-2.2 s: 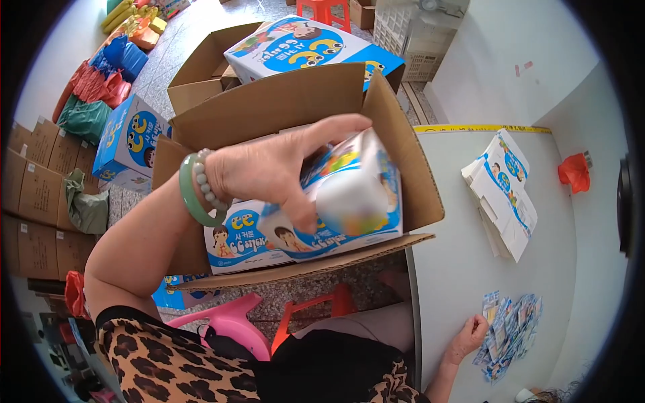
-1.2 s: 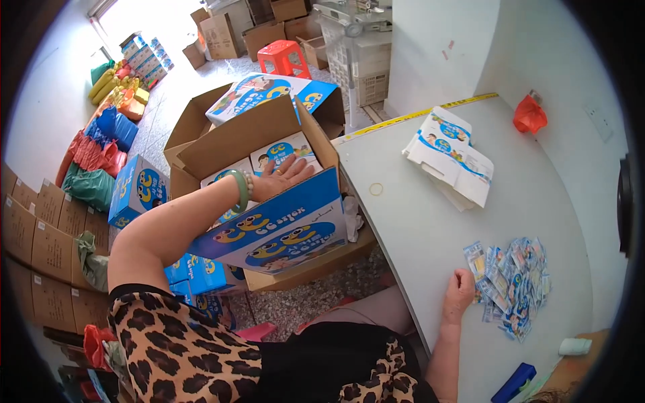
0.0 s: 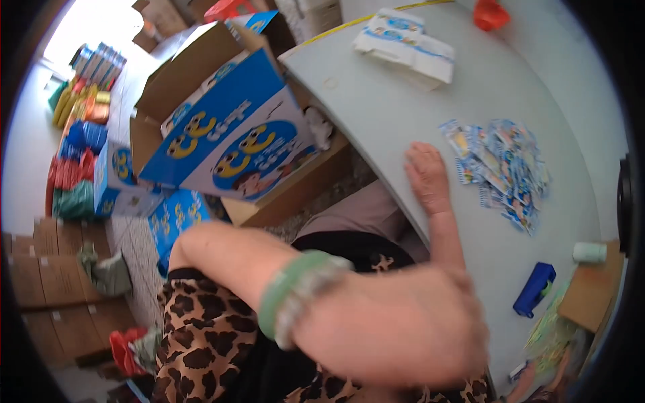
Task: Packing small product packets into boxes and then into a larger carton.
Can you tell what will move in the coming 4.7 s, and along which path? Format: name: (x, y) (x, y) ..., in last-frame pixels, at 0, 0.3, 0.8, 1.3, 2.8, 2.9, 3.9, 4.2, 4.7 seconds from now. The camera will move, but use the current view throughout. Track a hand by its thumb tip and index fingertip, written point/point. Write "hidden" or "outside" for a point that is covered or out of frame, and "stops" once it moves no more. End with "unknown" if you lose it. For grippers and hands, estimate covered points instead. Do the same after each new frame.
blue-and-white folding product box: (405, 45) (405, 45) (405, 45) (390, 44) (424, 100) (421, 110) (423, 143) (420, 180) (439, 189)
left hand: (425, 352)/(448, 336) (453, 343)/(459, 322) (404, 114)/(411, 97) (375, 72)/(388, 51) (419, 32)/(424, 26) (417, 43)/(423, 37) (366, 125)/(376, 117) (397, 147)/(393, 135) (437, 160)/(424, 151)
right hand: (401, 166)/(401, 152) (408, 168)/(409, 153) (448, 146)/(454, 135) (469, 159)/(474, 147) (476, 149)/(506, 136) (476, 152)/(495, 134) (472, 170)/(479, 157) (455, 185)/(461, 165) (472, 197)/(472, 179)

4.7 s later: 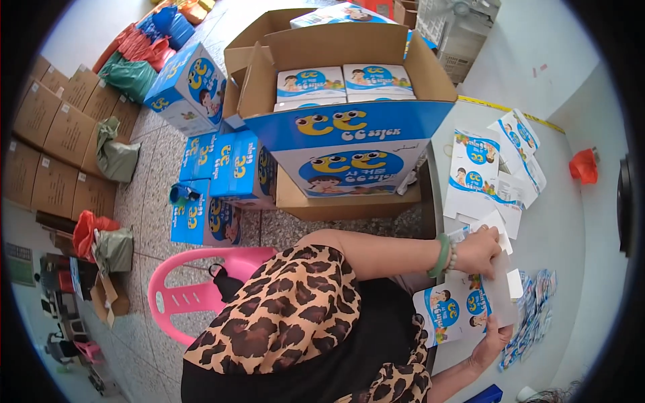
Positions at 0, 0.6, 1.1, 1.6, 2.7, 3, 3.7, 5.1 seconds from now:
blue-and-white folding product box: (474, 297) (530, 302) (488, 289) (495, 281) (493, 277) (491, 286) (502, 297) (504, 303)
left hand: (490, 278)/(486, 265) (508, 306)/(510, 297) (465, 284)/(465, 276) (469, 284)/(466, 277) (478, 279)/(484, 270) (471, 287)/(476, 282) (456, 299)/(480, 301) (501, 258)/(507, 240)
right hand: (491, 320)/(500, 307) (520, 337)/(535, 324) (452, 327)/(462, 322) (457, 314)/(486, 312) (475, 316)/(496, 303) (469, 325)/(491, 307) (488, 325)/(507, 311) (493, 320)/(509, 317)

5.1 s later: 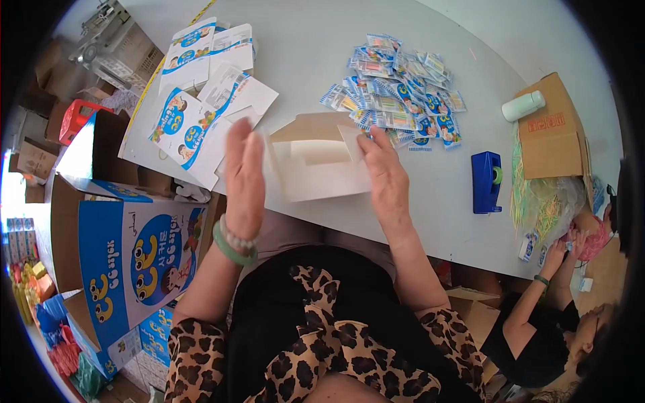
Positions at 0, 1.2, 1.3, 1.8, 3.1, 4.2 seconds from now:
blue-and-white folding product box: (317, 159) (318, 209) (319, 210) (322, 213) (326, 222) (281, 132)
left hand: (263, 140)/(251, 121) (308, 177)/(317, 151) (306, 179)/(318, 152) (321, 188)/(323, 156) (315, 189)/(311, 173) (280, 181)/(277, 164)
right hand: (357, 161)/(369, 132) (351, 211)/(337, 182) (352, 213)/(335, 185) (344, 210)/(345, 171) (403, 211)/(393, 204) (324, 168)/(323, 141)

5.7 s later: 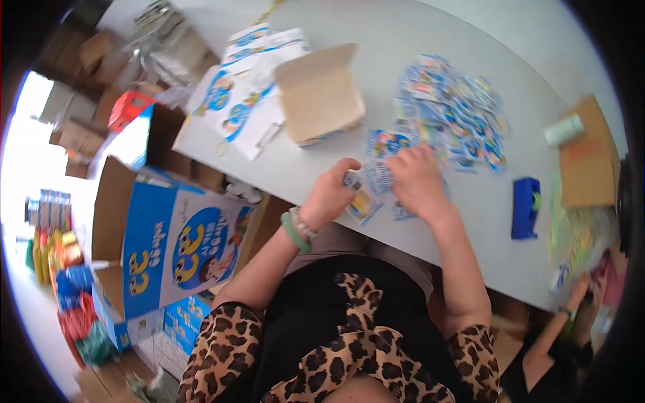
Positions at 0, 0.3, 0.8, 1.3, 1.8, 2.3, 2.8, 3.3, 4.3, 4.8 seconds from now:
stack of blue-and-white candy packets: (361, 199) (356, 197) (348, 174) (345, 179) (339, 181) (349, 195) (359, 196) (357, 192) stops
left hand: (349, 194)/(356, 171) (342, 191)/(342, 167) (336, 161)/(336, 158) (339, 163)/(349, 159) (337, 169)/(345, 162) (353, 176)/(357, 179) (363, 178)/(366, 182) (368, 183)/(370, 175) (360, 184)/(360, 176) (360, 184)/(360, 176)
right hand: (400, 183)/(387, 163) (389, 159)/(392, 135) (388, 159)/(393, 156) (399, 140)/(406, 132) (393, 165)/(393, 148) (427, 186)/(422, 175) (424, 177)/(439, 172) (375, 197)/(384, 187) (416, 207)/(422, 195) (452, 205)/(465, 195)

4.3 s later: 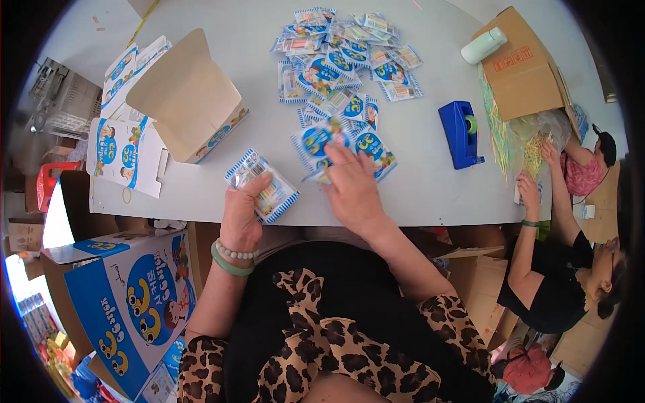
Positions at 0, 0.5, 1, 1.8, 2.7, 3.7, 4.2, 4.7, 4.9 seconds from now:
right hand: (336, 177)/(338, 163) (377, 159)/(389, 144) (274, 176)/(277, 163) (347, 177)/(343, 161) (315, 119)/(317, 96) (394, 108)/(388, 91) (359, 142)/(351, 137) (380, 119)/(399, 102) (387, 126)/(392, 112)

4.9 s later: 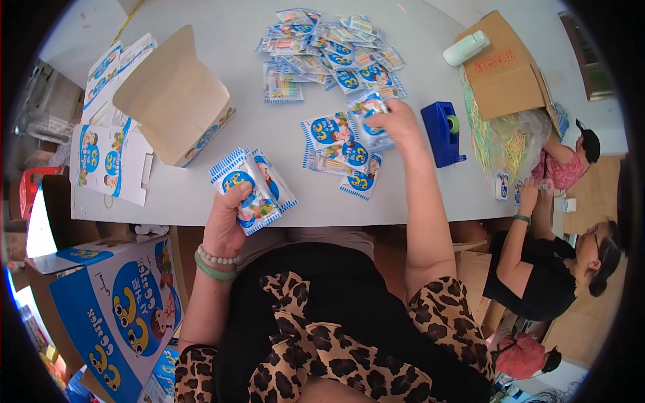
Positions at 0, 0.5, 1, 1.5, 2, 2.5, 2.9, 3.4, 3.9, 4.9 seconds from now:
blue-and-white folding product box: (175, 99) (175, 99) (175, 99) (175, 99) (175, 99) (175, 99) (175, 99) (175, 99) (182, 93) (184, 117)
stack of blue-and-white candy packets: (252, 189) (252, 189) (252, 190) (245, 191) (225, 177) (231, 186) (238, 173) (244, 192) (161, 148) (204, 135)
small bunch of blue-and-white candy packets: hidden (332, 129) (331, 131) (318, 151) (297, 177) (277, 187) (285, 181) hidden hidden hidden
left hand: (247, 183)/(252, 169) (247, 184)/(253, 167) (248, 185)/(255, 169) (234, 188)/(243, 171) (224, 173)/(226, 154) (241, 186)/(227, 165) (255, 173)/(250, 160) (255, 194)/(250, 168) (168, 136)/(166, 117) (215, 147)/(190, 126)
right hand: (369, 126)/(374, 112) (346, 124)/(349, 103) (342, 134)/(346, 100) (328, 171)/(329, 147) (293, 191)/(306, 166) (274, 202)/(283, 175) (282, 202)/(270, 173) (248, 213)/(259, 149) (239, 131)/(235, 128) (241, 167)/(231, 161)

